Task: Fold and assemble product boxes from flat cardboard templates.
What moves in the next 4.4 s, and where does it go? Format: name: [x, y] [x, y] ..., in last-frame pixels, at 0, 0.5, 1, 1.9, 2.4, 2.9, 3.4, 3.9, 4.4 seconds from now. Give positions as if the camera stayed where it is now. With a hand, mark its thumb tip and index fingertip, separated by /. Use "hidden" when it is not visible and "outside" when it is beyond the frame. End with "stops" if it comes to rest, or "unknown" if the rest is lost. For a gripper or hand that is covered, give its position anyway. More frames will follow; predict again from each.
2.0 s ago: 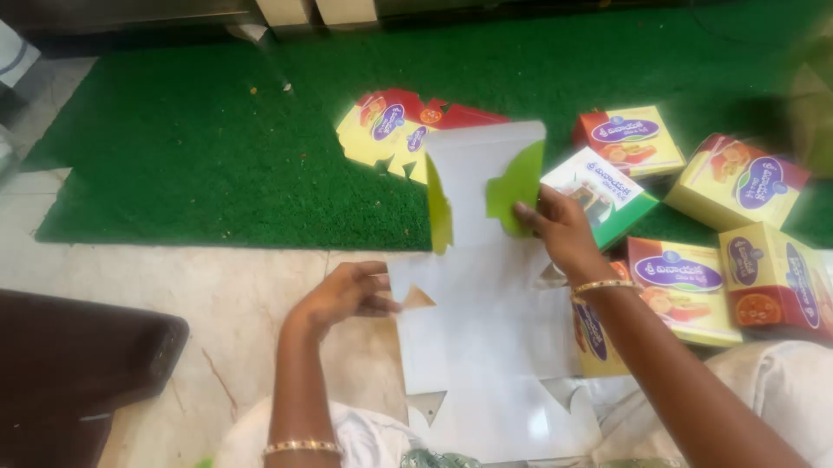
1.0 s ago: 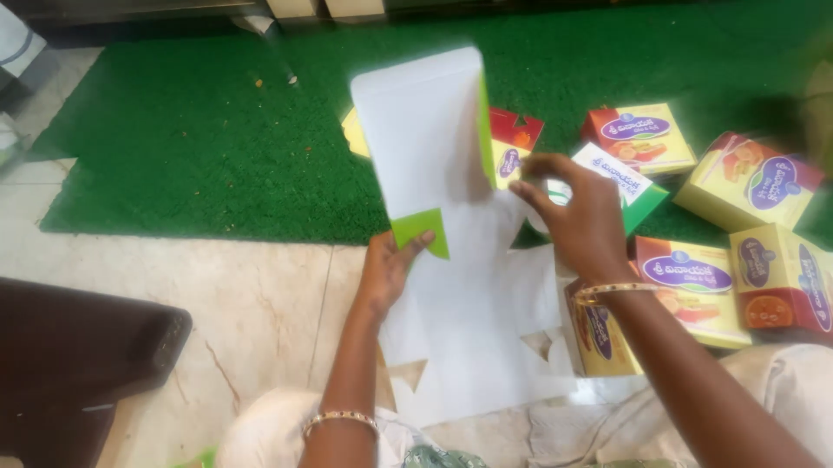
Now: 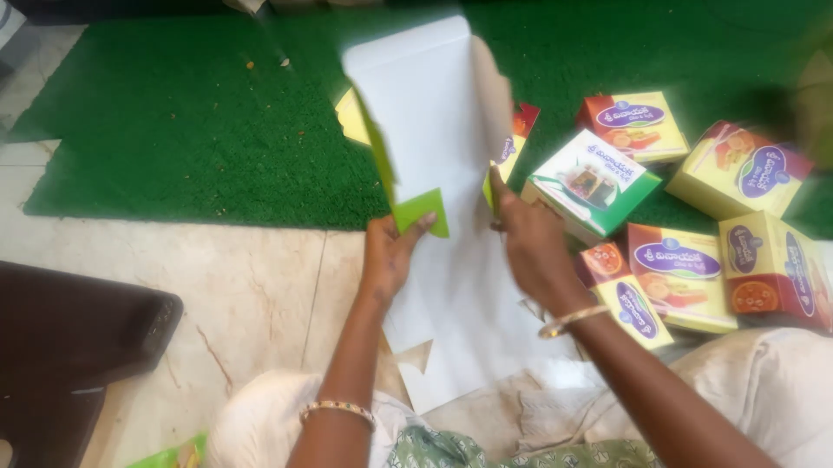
green and white cardboard box template: [453, 221] [466, 219] [504, 196] [464, 167] [412, 160] [421, 153] [427, 151] [539, 127] [460, 130]
left hand: [435, 219]/[439, 217] [443, 215]/[448, 209] [388, 229]/[408, 199] [457, 247]/[452, 239] [423, 215]/[412, 215] [436, 221]/[436, 213] [438, 220]/[433, 212] [419, 216]/[450, 211] [467, 246]/[441, 227]
right hand: [509, 201]/[495, 170] [493, 197]/[490, 191] [538, 158]/[538, 142] [502, 169]/[526, 124] [508, 207]/[516, 166] [464, 252]/[450, 211] [493, 217]/[484, 201] [561, 164]/[552, 150] [509, 177]/[503, 162]

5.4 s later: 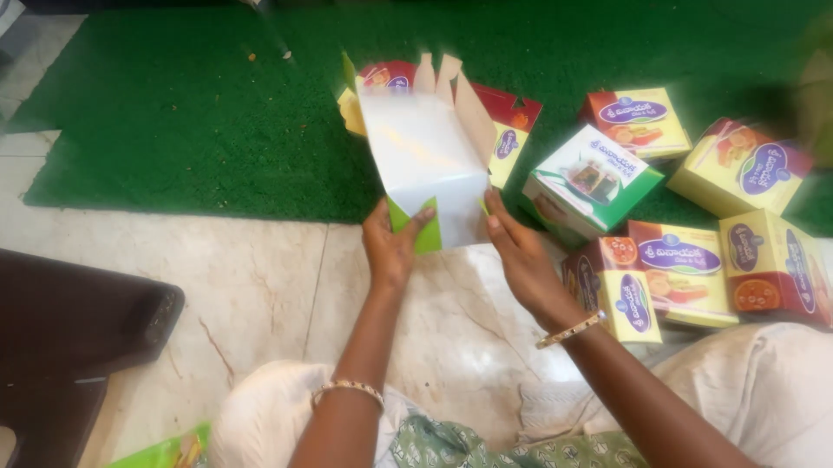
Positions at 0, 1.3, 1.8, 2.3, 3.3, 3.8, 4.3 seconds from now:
green and white cardboard box template: [427, 156] [434, 216] [427, 184] [473, 180] [447, 217] [471, 232] [480, 253]
left hand: [433, 210]/[419, 195] [353, 182]/[400, 172] [410, 195]/[408, 190] [452, 205]/[444, 187] [415, 201]/[407, 195] [443, 214]/[437, 207] [449, 210]/[447, 201]
right hand: [492, 220]/[490, 194] [473, 299]/[491, 277] [557, 303]/[501, 235] [503, 233]/[494, 232] [490, 268]/[480, 261] [531, 181]/[505, 182] [524, 194]/[516, 188]

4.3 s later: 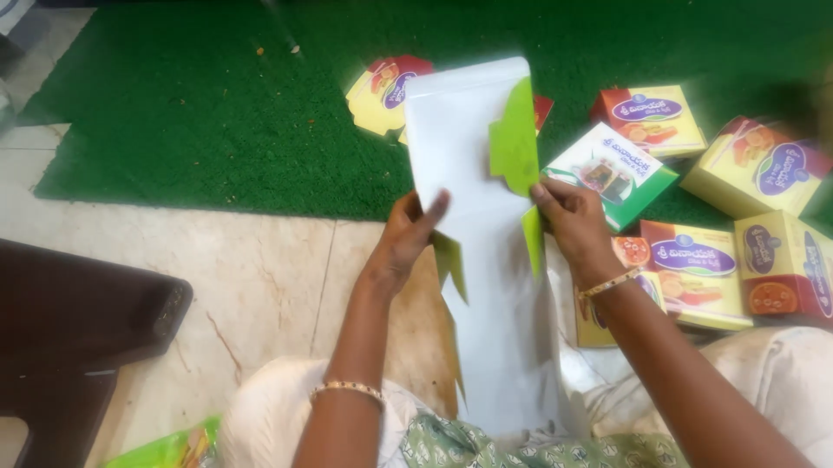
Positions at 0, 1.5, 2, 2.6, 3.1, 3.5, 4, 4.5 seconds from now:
green and white cardboard box template: [488, 247] [488, 275] [483, 289] [486, 300] [496, 307] [488, 308] [488, 306] [473, 291]
left hand: [458, 203]/[455, 195] [447, 183]/[426, 141] [445, 173]/[437, 157] [427, 213]/[445, 221] [469, 213]/[474, 178] [461, 207]/[464, 202] [457, 201]/[458, 196] [448, 212]/[375, 161]
right hand: [534, 188]/[525, 182] [533, 119]/[508, 116] [496, 167]/[491, 150] [497, 184]/[499, 179] [494, 199]/[491, 194] [494, 200]/[479, 182] [497, 196]/[489, 190] [504, 241]/[514, 193]

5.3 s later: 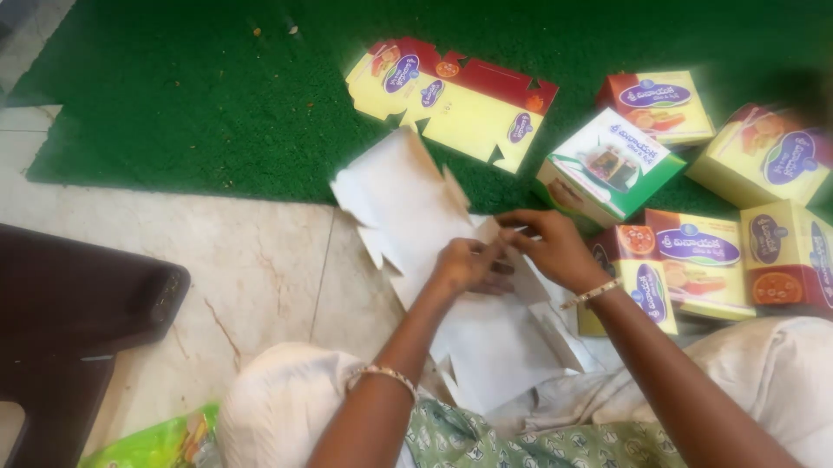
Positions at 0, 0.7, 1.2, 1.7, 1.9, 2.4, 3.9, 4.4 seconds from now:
green and white cardboard box template: [449, 273] [442, 265] [416, 228] [405, 248] [400, 249] [414, 240] [410, 211] [408, 209]
left hand: [513, 238]/[498, 267] [465, 234]/[460, 235] [469, 214]/[466, 208] [486, 222]/[505, 220] [477, 221]/[501, 220] [491, 229]/[488, 219] [463, 207]/[470, 198] [471, 201]/[481, 186]
right hand: [506, 233]/[502, 220] [538, 301]/[527, 258] [543, 225]/[541, 201] [529, 241]/[506, 221] [529, 233]/[506, 217] [532, 233]/[515, 216] [472, 238]/[458, 193] [472, 239]/[460, 183]

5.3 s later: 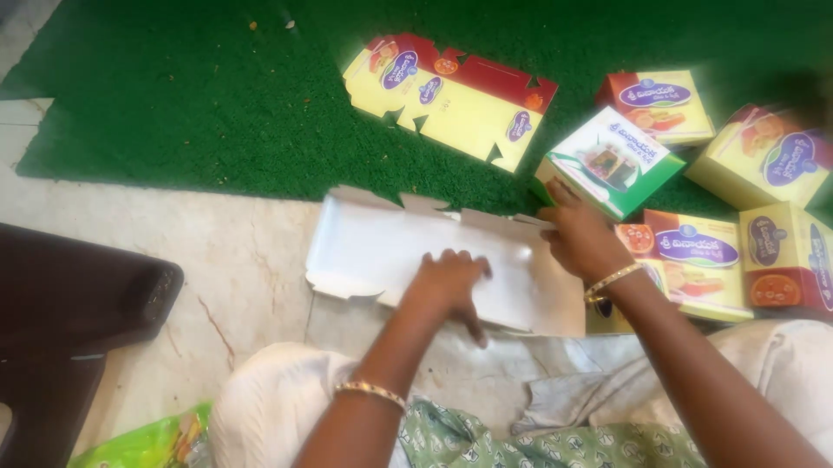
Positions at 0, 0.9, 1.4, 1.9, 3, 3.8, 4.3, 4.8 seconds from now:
green and white cardboard box template: [442, 263] [433, 263] [428, 267] [429, 270] [414, 248] [422, 242] [426, 240] [423, 224]
left hand: [486, 334]/[489, 263] [493, 235]/[485, 236] [497, 250]/[484, 251] [500, 253]/[493, 249] [485, 232]/[500, 223] [486, 233]/[510, 215] [485, 232]/[510, 215] [496, 215]/[505, 189]
right hand: [547, 235]/[540, 219] [526, 223]/[538, 198] [521, 243]/[534, 219] [519, 251]/[530, 212] [518, 232]/[520, 211] [523, 216]/[524, 214] [515, 219]/[510, 216] [525, 199]/[521, 205]

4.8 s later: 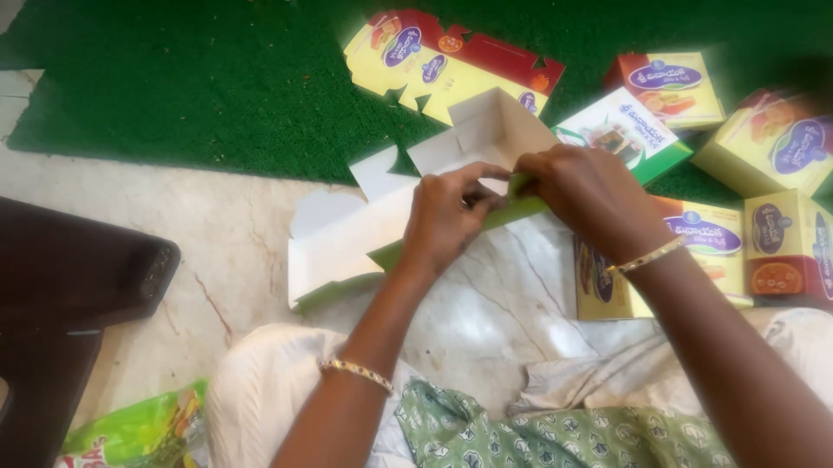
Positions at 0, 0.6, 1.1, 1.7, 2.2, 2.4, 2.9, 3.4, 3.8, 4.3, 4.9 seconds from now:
green and white cardboard box template: [423, 208] [428, 223] [452, 207] [516, 260] [516, 266] [522, 258] [513, 242] [498, 226] [475, 215] [466, 180] [471, 188]
left hand: [499, 199]/[508, 173] [512, 204]/[517, 175] [490, 188]/[495, 193] [489, 161]/[504, 187] [463, 159]/[452, 161] [447, 165]/[448, 158] [457, 174]/[439, 170] [494, 191]/[492, 190] [471, 181]/[480, 183] [464, 146]/[450, 135] [524, 154]/[510, 150]
right hand: [528, 183]/[524, 190] [540, 197]/[535, 188] [510, 184]/[513, 108] [511, 210]/[496, 157] [520, 206]/[494, 186] [506, 221]/[488, 194] [530, 216]/[512, 182] [521, 233]/[514, 205] [505, 213]/[481, 188] [508, 197]/[487, 154] [538, 189]/[550, 87]

